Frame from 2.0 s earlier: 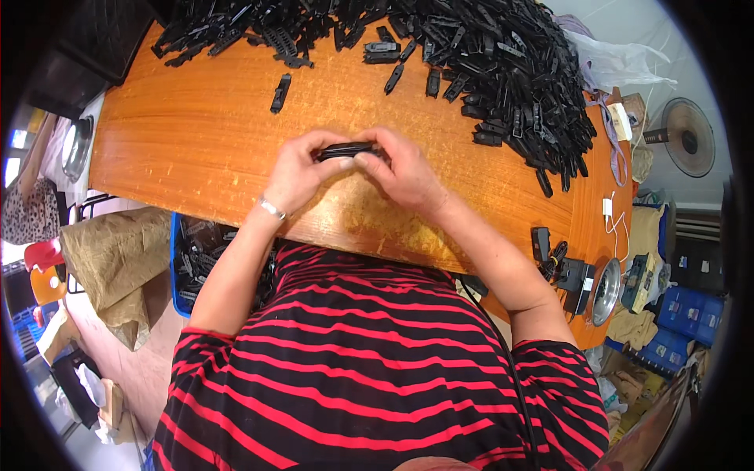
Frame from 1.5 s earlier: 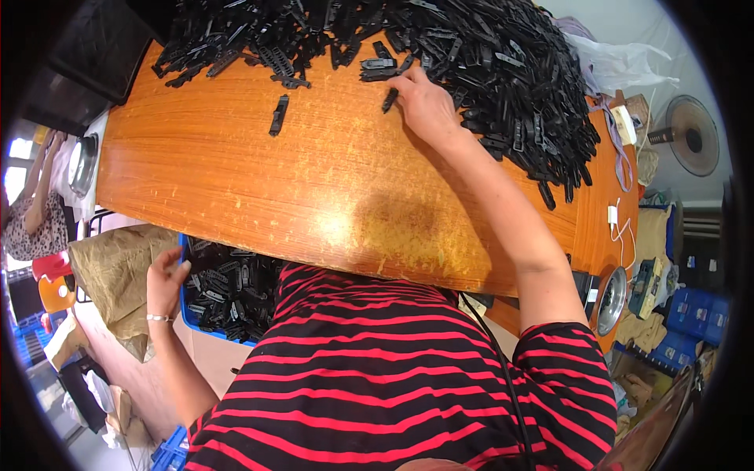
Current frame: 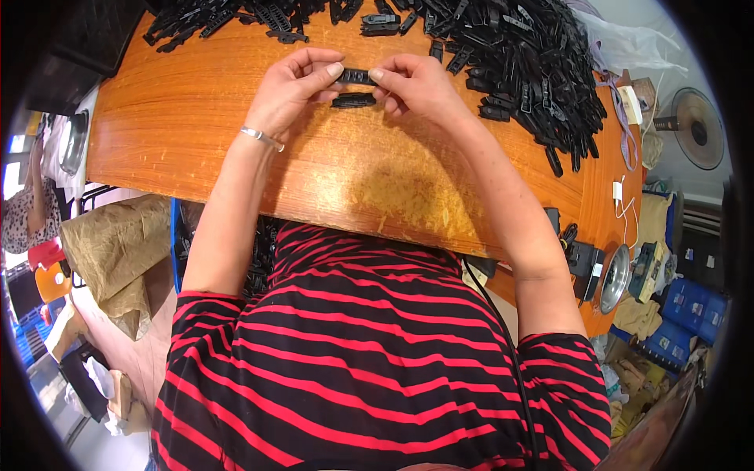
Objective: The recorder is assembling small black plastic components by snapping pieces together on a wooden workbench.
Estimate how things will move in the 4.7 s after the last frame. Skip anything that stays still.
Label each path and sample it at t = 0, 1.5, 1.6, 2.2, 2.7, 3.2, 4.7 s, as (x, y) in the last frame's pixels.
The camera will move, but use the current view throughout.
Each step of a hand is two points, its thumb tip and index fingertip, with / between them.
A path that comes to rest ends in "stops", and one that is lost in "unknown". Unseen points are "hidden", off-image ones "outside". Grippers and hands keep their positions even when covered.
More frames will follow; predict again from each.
black plastic clip base: (353, 100) (355, 106) (356, 107) (330, 132) (191, 191) hidden hidden
black plastic clip lever: (356, 77) (354, 100) (355, 102) (329, 126) (190, 186) hidden hidden
black plastic clip base: (379, 31) (379, 31) (379, 31) (379, 31) (379, 31) (372, 49) (343, 102)
black plastic clip lever: (293, 41) (293, 41) (293, 41) (293, 41) (293, 41) (293, 41) (347, 91)
left hand: (338, 68)/(338, 58) (341, 92)/(327, 89) (341, 93)/(328, 88) (333, 134)/(332, 130) (189, 194)/(189, 183) (270, 64)/(267, 49) (338, 79)/(332, 81)
right hand: (372, 71)/(373, 77) (364, 95)/(375, 101) (366, 96)/(376, 101) (352, 123)/(357, 121) (356, 88)/(359, 77) (382, 56)/(387, 46) (360, 90)/(364, 94)

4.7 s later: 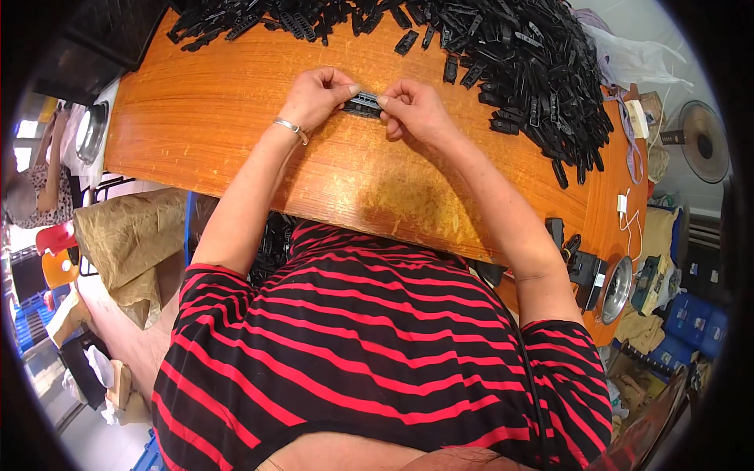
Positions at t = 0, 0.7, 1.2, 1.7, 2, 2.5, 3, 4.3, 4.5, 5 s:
black plastic clip base: (362, 110) (364, 113) (363, 109) (362, 114) (361, 122) (331, 150) hidden hidden hidden hidden
black plastic clip lever: (366, 99) (365, 107) (362, 102) (362, 106) (361, 116) (331, 144) hidden hidden hidden hidden
black plastic clip base: (406, 42) (406, 42) (406, 42) (406, 42) (406, 42) (406, 42) (410, 47) (359, 113) stops
black plastic clip lever: hidden hidden hidden hidden hidden hidden hidden (326, 66) (351, 76) (364, 104)
left hand: (358, 87)/(352, 89) (355, 100)/(344, 102) (353, 96)/(339, 94) (362, 114)/(359, 109) (365, 131)/(356, 117) (326, 152)/(327, 139) (225, 195)/(223, 192) (316, 71)/(317, 62) (340, 80)/(338, 67) (351, 97)/(351, 91)
right hand: (379, 98)/(382, 103) (375, 106)/(385, 112) (372, 103)/(383, 110) (385, 112)/(387, 110) (380, 129)/(382, 116) (352, 156)/(357, 141) (418, 54)/(415, 45) (369, 105)/(378, 95) (371, 58)/(371, 73) (376, 101)/(382, 102)

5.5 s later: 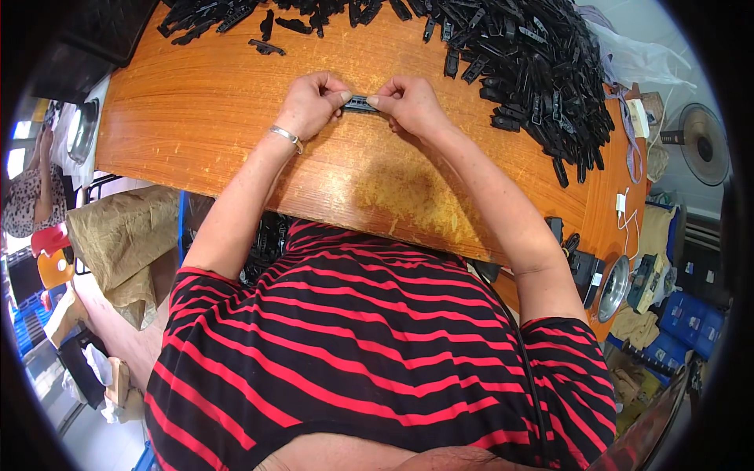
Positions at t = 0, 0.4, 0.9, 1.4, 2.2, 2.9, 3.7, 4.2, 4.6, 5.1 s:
black plastic clip base: (359, 108) (360, 109) (361, 105) (309, 154) hidden hidden hidden hidden hidden hidden
black plastic clip lever: (359, 101) (360, 101) (361, 100) (308, 147) hidden hidden hidden hidden hidden hidden
black plastic clip base: (451, 64) (451, 64) (451, 64) (451, 64) (394, 52) (354, 89) (354, 100) stops
black plastic clip lever: (266, 47) (266, 47) (266, 47) (266, 47) (266, 47) (322, 68) (318, 90) (361, 79) (359, 74) (355, 84)
left hand: (348, 94)/(344, 95) (349, 95)/(339, 97) (352, 99)/(342, 98) (303, 155)/(306, 152) (248, 62)/(247, 50) (320, 82)/(313, 61) (331, 87)/(316, 74) (346, 70)/(338, 63) (348, 63)/(343, 57) (348, 69)/(343, 55)
right hand: (369, 99)/(379, 102) (370, 101)/(391, 102) (373, 99)/(390, 99) (336, 142)/(339, 141) (406, 58)/(410, 48) (357, 92)/(363, 78) (365, 87)/(377, 84) (374, 80)/(373, 85) (370, 76)/(373, 81) (362, 90)/(365, 94)

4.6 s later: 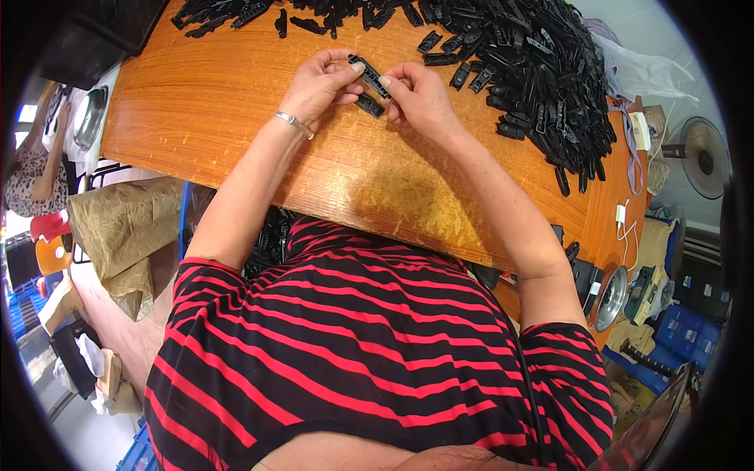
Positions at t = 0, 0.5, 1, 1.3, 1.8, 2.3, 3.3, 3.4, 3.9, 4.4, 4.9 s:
black plastic clip lever: (370, 77) (366, 87) (362, 96) (369, 82) (367, 95) (367, 98) hidden hidden hidden hidden hidden
black plastic clip base: (441, 59) (441, 59) (441, 59) (441, 59) (441, 59) (441, 59) (435, 57) (429, 62) (351, 104) stops
black plastic clip lever: (282, 24) (282, 24) (282, 24) (282, 24) (282, 24) (282, 24) (282, 24) (282, 24) (287, 23) (337, 56) (357, 71)
left hand: (360, 66)/(355, 59) (359, 71)/(355, 57) (361, 80)/(358, 64) (353, 66)/(352, 57) (359, 79)/(353, 78) (359, 80)/(348, 83) (194, 192)/(190, 194) (214, 147)/(210, 151) (287, 34)/(278, 26) (347, 74)/(335, 59) (347, 63)/(343, 47)
right hand: (381, 79)/(384, 84) (373, 92)/(375, 97) (369, 98)/(372, 102) (383, 85)/(384, 91) (375, 99)/(383, 106) (374, 101)/(387, 110) (442, 63)/(447, 54) (435, 68)/(438, 59) (358, 114)/(365, 104) (347, 74)/(345, 72) (375, 78)/(376, 84)

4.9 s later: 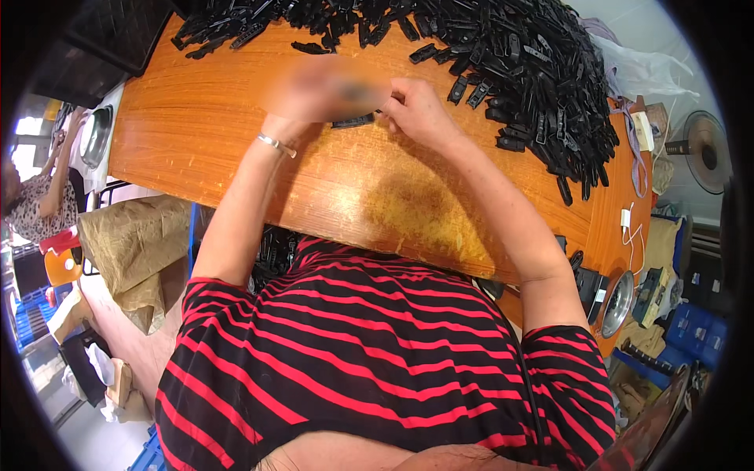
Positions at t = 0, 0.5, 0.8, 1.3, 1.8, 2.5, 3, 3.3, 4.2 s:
black plastic clip lever: (355, 92) (353, 115) (352, 117) (349, 117) hidden hidden hidden hidden hidden
black plastic clip base: (457, 89) (457, 89) (457, 89) (457, 89) (458, 90) (362, 130) (354, 130) stops
black plastic clip lever: (311, 47) (311, 47) (311, 47) (311, 47) (311, 47) (322, 54) (354, 93) (359, 110) (354, 123)
left hand: (345, 84)/(340, 67) (345, 108)/(339, 111) (343, 112)/(336, 116) (339, 116)/(327, 119) (193, 235)/(189, 237) (316, 55)/(315, 45) (351, 93)/(344, 87) (350, 107)/(343, 110) (345, 121)/(332, 125)
right hand: (373, 97)/(375, 102) (365, 109)/(378, 113) (362, 111)/(376, 115) (359, 116)/(375, 127) (463, 88)/(459, 77) (371, 122)/(373, 120) (368, 84)/(370, 81) (372, 97)/(373, 103) (360, 119)/(376, 123)

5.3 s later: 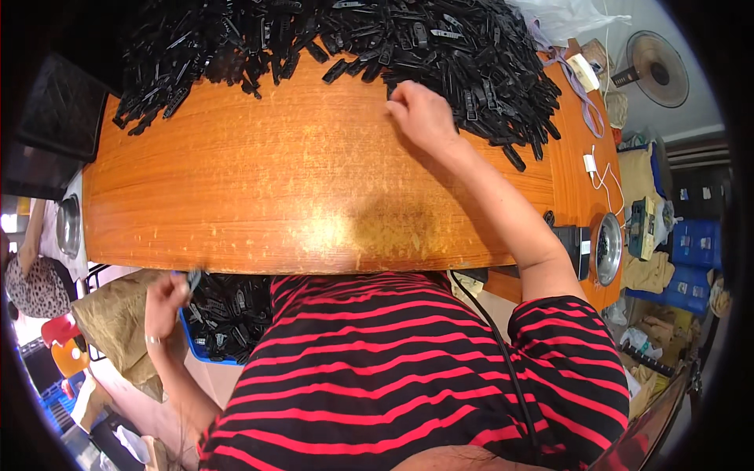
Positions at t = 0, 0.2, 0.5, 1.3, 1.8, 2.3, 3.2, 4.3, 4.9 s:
black plastic clip: (392, 91) (394, 99) (348, 118) (329, 140) (320, 141) (317, 141) (323, 142) (308, 185) (200, 302)
left hand: (184, 286)/(187, 284) (194, 311)/(190, 303) (198, 250)/(201, 242) (313, 142)/(310, 137) (304, 137)/(303, 133) (302, 139)/(297, 136) (313, 145)/(315, 125) (301, 187)/(296, 163) (190, 297)/(193, 282)
right hand: (389, 102)/(400, 99) (394, 98)/(404, 89) (362, 112)/(360, 103) (342, 132)/(345, 126) (330, 137)/(332, 140) (331, 128)/(330, 135) (342, 151)/(341, 132) (324, 196)/(324, 178) (440, 131)/(444, 120)

